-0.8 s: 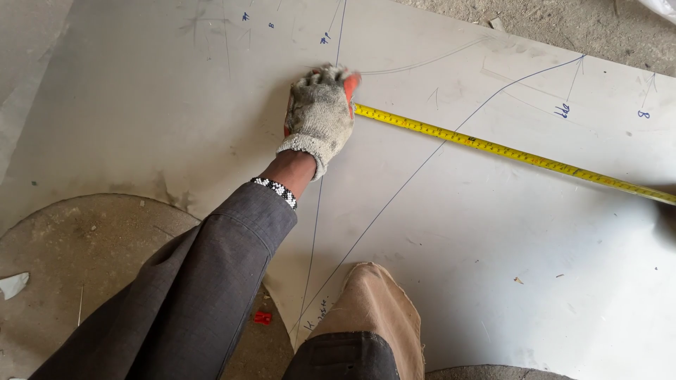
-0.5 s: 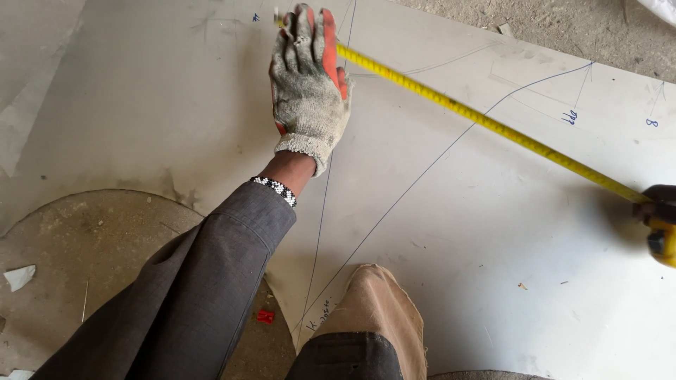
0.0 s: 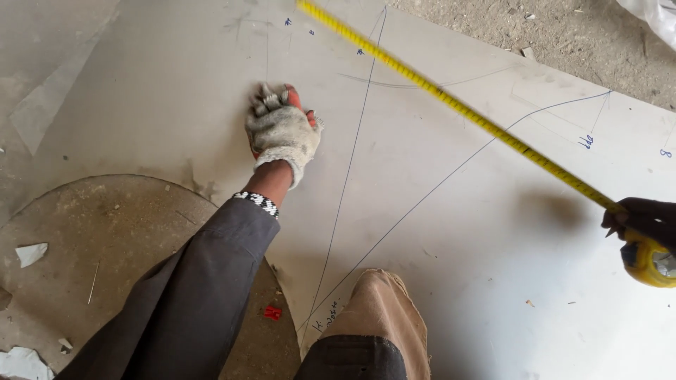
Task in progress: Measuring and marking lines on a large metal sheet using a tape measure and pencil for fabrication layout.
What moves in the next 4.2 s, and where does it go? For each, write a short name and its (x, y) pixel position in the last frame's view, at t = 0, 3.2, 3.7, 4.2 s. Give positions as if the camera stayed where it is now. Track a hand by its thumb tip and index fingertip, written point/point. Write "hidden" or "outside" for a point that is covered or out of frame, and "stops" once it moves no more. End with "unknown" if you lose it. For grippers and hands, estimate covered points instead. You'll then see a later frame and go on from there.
yellow tape measure: (491, 128) (435, 155) (436, 152) (417, 128)
short pencil: (612, 231) (568, 258) (568, 256) (531, 202)
left hand: (311, 118)/(288, 89) (278, 111)/(279, 111) (281, 115)/(269, 117) (299, 100)/(292, 100)
right hand: (621, 217)/(609, 229) (571, 243)/(562, 247) (572, 241)/(563, 245) (538, 189)/(524, 197)

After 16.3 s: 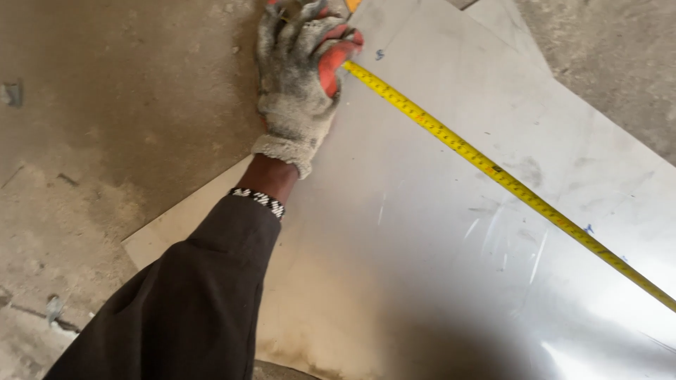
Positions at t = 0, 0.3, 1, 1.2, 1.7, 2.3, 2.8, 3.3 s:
yellow tape measure: (507, 180) (505, 184) (503, 176) (490, 166) (488, 164) (493, 165) stops
short pencil: hidden hidden (496, 198) (500, 185) (503, 180) (502, 181) (500, 179) (506, 181)
left hand: (330, 60)/(360, 43) (338, 41)/(361, 49) (329, 47)/(365, 47) (326, 49)/(366, 44) (335, 42)/(367, 46) (323, 61)/(371, 43) (328, 55)/(372, 43) (333, 47)/(372, 46)

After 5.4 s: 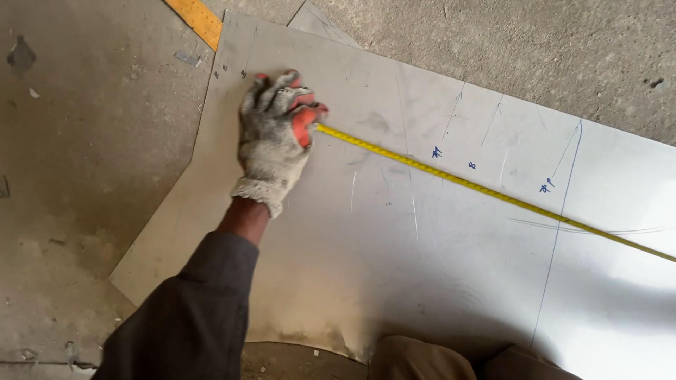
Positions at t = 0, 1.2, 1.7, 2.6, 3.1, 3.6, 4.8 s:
yellow tape measure: (486, 191) (505, 182) (510, 183) (519, 192) stops
short pencil: hidden hidden hidden hidden (565, 214) (557, 223) (598, 223)
left hand: (307, 122)/(323, 114) (323, 114)/(346, 116) (328, 113)/(350, 118) (318, 131)/(351, 116) (323, 132)/(355, 116) (331, 122)/(354, 117) (329, 125)/(357, 118)

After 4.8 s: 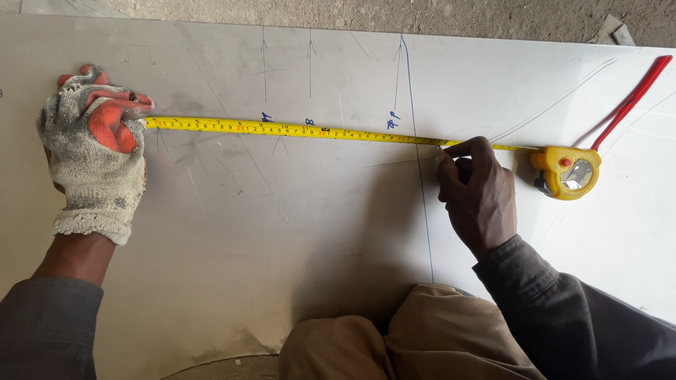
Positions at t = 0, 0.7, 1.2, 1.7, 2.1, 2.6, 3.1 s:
yellow tape measure: (375, 136) (377, 134) (379, 136) (374, 143) (405, 138) (482, 175) (549, 195)
short pencil: (441, 152) (447, 149) (509, 150) (564, 131) (663, 123) outside outside
left hand: (117, 129)/(149, 110) (111, 124)/(149, 104) (118, 127)/(152, 109) (110, 136)/(144, 114) (109, 134)/(138, 119) (235, 184)/(260, 169) (343, 202)/(360, 187)
right hand: (445, 158)/(449, 167) (454, 151)/(453, 163) (523, 157)/(500, 155) (547, 178)/(549, 146) (627, 166)/(626, 133) (672, 177)/(674, 139) outside

